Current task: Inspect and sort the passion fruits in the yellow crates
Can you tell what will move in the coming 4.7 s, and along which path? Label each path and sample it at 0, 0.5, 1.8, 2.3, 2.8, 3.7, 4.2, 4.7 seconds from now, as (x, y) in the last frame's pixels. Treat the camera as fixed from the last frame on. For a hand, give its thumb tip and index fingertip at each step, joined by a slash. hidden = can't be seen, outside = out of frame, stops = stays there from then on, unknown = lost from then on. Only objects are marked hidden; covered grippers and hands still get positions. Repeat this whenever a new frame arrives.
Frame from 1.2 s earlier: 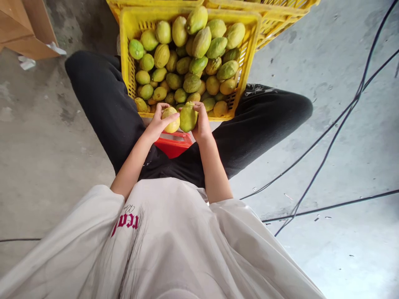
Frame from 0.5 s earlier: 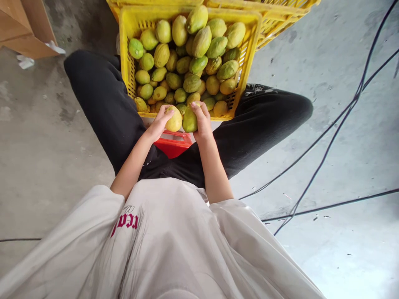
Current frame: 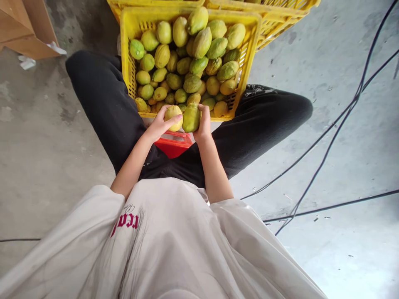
yellow passion fruit: (173, 118) (170, 114) (166, 116) (166, 110) (162, 111) stops
left hand: (182, 115)/(175, 109) (173, 107)/(169, 101) (171, 107)/(167, 109) (162, 91)/(164, 95) (162, 96)/(159, 99) (153, 100)/(155, 102) (154, 100)/(156, 102) (160, 96)/(160, 103)

